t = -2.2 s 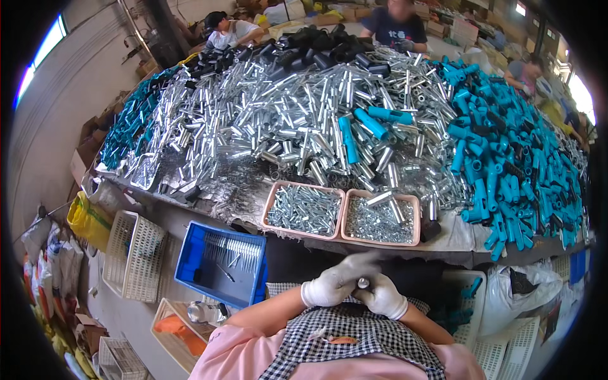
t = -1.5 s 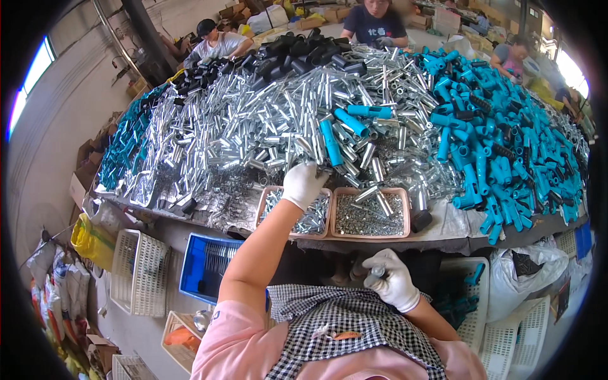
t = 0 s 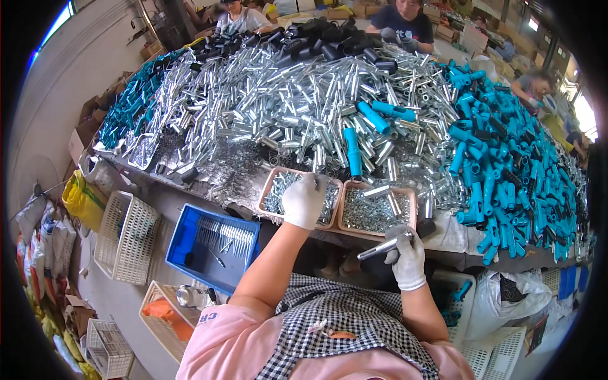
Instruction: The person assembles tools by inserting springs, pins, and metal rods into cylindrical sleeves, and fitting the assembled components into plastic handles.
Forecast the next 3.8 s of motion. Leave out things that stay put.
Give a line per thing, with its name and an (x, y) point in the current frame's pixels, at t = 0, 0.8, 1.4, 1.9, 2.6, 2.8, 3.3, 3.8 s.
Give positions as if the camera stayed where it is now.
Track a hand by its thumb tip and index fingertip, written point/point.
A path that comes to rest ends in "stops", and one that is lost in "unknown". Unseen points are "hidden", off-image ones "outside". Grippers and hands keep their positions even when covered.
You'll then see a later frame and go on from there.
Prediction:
slotted metal cylindrical sleeve: (383, 248) (369, 232) (371, 210) (357, 162) (385, 160) (393, 172) (387, 167) (404, 180)
left hand: (320, 176)/(313, 182) (316, 186)/(319, 184) (334, 175)/(325, 171) (344, 141)/(337, 138) (338, 181)/(331, 169) (331, 178)/(333, 173) (336, 196)/(340, 183) (343, 193)/(338, 190)
right hand: (401, 232)/(392, 234) (381, 244)/(365, 235) (370, 215)/(365, 215) (353, 167)/(351, 163) (375, 164)/(376, 162) (384, 177)/(383, 177) (377, 170)/(375, 172) (387, 195)/(394, 181)

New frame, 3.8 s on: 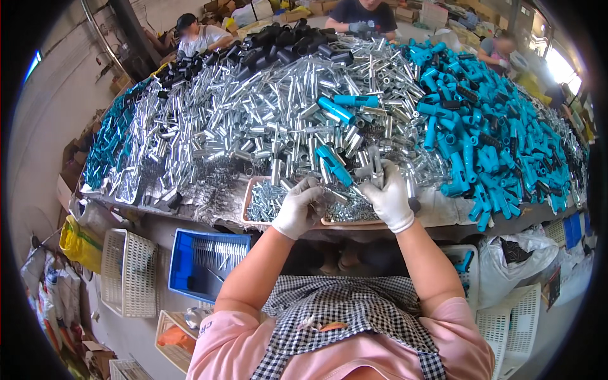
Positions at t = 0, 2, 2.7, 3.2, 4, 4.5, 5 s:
slotted metal cylindrical sleeve: (377, 166) (386, 254) (361, 267) (378, 227) (374, 199) (372, 219) (377, 216)
dark coil springs: (317, 201) (354, 246) (331, 248) (348, 245) (318, 237) (350, 230) (353, 231)
left hand: (320, 190)/(314, 189) (350, 258)/(352, 251) (323, 244)/(341, 255) (339, 259)/(337, 240) (314, 216)/(315, 213) (357, 239)/(336, 213) (339, 237)/(351, 240)
right hand: (363, 183)/(367, 169) (366, 255)/(367, 240) (355, 247)/(353, 237) (364, 242)/(359, 237) (361, 211)/(366, 200) (354, 234)/(353, 229) (359, 231)/(357, 224)

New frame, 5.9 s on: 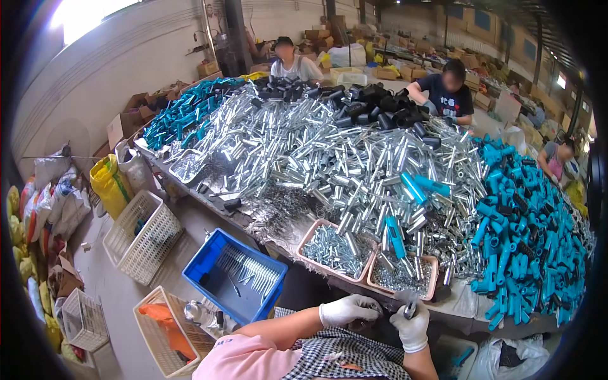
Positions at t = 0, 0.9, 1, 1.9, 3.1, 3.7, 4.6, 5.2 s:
slotted metal cylindrical sleeve: (410, 309) (396, 319) (393, 318) (402, 319) hidden (386, 320) (386, 337) (415, 328)
dark coil springs: (388, 308) (379, 311) (375, 313) (386, 316) hidden (362, 314) (367, 320) (391, 318)
left hand: (376, 313)/(379, 317) (378, 300)/(386, 307) (375, 301)/(383, 306) (379, 306)/(381, 312) (392, 319)/(389, 313) (361, 302)/(369, 308) (365, 322)/(373, 320) (382, 321)/(391, 313)
right hand: (389, 316)/(396, 299) (379, 322)/(382, 310) (376, 322)/(380, 311) (388, 320)/(395, 314) (397, 321)/(400, 313) (376, 320)/(379, 314) (384, 328)/(389, 319) (397, 326)/(403, 321)

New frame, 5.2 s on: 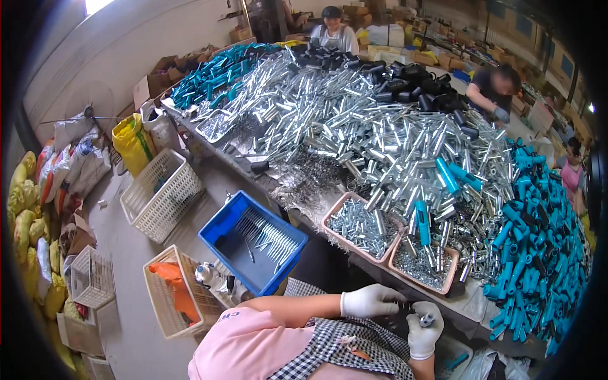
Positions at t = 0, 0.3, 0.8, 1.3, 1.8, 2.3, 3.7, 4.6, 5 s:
slotted metal cylindrical sleeve: (427, 320) (420, 311) (436, 280) (431, 267) (439, 283) (405, 317) (369, 299) (366, 293) (367, 306)
dark coil springs: (405, 306) (398, 304) (376, 294) (370, 293) (387, 292) (377, 301) hidden hidden hidden
thin metal rod with thick end: hidden hidden hidden hidden hidden hidden hidden (265, 274) (303, 266)
left hand: (395, 308)/(405, 300) (390, 305)/(398, 298) (373, 279)/(377, 284) (362, 294)/(363, 285) (383, 298)/(389, 285) (376, 308)/(379, 297) (290, 249)/(291, 248) (268, 266)/(265, 264) (300, 260)/(305, 249)
right hand: (409, 315)/(416, 311) (404, 314)/(411, 307) (420, 286)/(421, 283) (427, 282)/(430, 270) (440, 300)/(436, 293) (416, 325)/(418, 318) (366, 309)/(374, 297) (368, 307)/(371, 290) (366, 317)/(373, 304)

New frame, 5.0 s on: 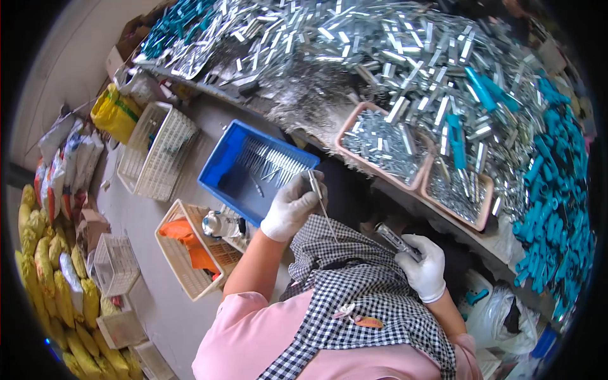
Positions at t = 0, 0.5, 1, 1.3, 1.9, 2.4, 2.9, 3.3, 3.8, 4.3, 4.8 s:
slotted metal cylindrical sleeve: (398, 243) (421, 259) (414, 243) (409, 241) (400, 232) (398, 236) (417, 244) (438, 264) (427, 255) (430, 251) (453, 249)
thin metal rod with thick end: (320, 200) (394, 214) hidden hidden hidden hidden hidden hidden hidden hidden hidden
thin metal rod with thick end: hidden hidden hidden hidden hidden (283, 196) (343, 184) (413, 217) (409, 232) hidden hidden
left hand: (316, 193)/(320, 177) (392, 222)/(391, 181) (260, 187)/(251, 181) (257, 194)/(255, 194) (300, 191)/(299, 193) (281, 193)/(279, 191) (336, 169)/(331, 156) (412, 201)/(409, 196) (406, 218)/(410, 224) (419, 224)/(421, 224) (438, 128)/(451, 127)
right hand: (397, 258)/(404, 241) (416, 273)/(425, 259) (417, 257)/(418, 245) (410, 257)/(412, 243) (398, 246)/(402, 231) (395, 251)/(403, 236) (416, 256)/(426, 242) (432, 275)/(445, 263) (426, 269)/(441, 258) (423, 264)/(440, 247) (445, 261)/(458, 250)

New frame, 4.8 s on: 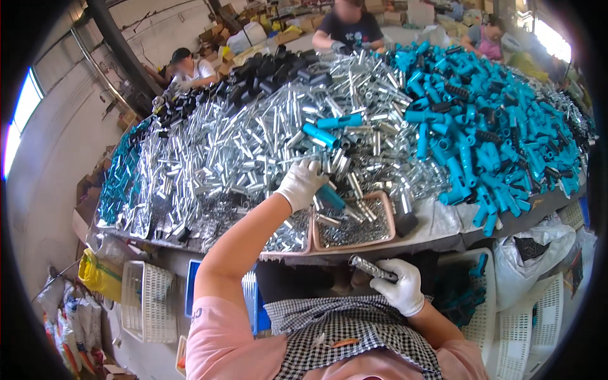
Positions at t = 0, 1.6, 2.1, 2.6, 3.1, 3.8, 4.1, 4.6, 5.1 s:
teal plastic handle: (329, 195) (347, 278) (346, 278) (348, 291) (338, 304) (358, 275) (358, 274) (363, 262) (361, 280)
left hand: (311, 189)/(323, 179) (291, 242)/(294, 235) (286, 237)/(290, 231) (335, 292)/(332, 287) (334, 316)/(334, 296) (330, 242)/(331, 228) (330, 234)/(328, 234) (322, 222)/(325, 217) (344, 281)/(346, 273)
right hand: (372, 283)/(378, 267) (348, 294)/(361, 287) (348, 292)/(359, 284) (344, 302)/(351, 286) (343, 314)/(349, 299) (370, 299)/(371, 278) (371, 297)/(372, 278) (375, 287)/(380, 264) (366, 293)/(365, 272)

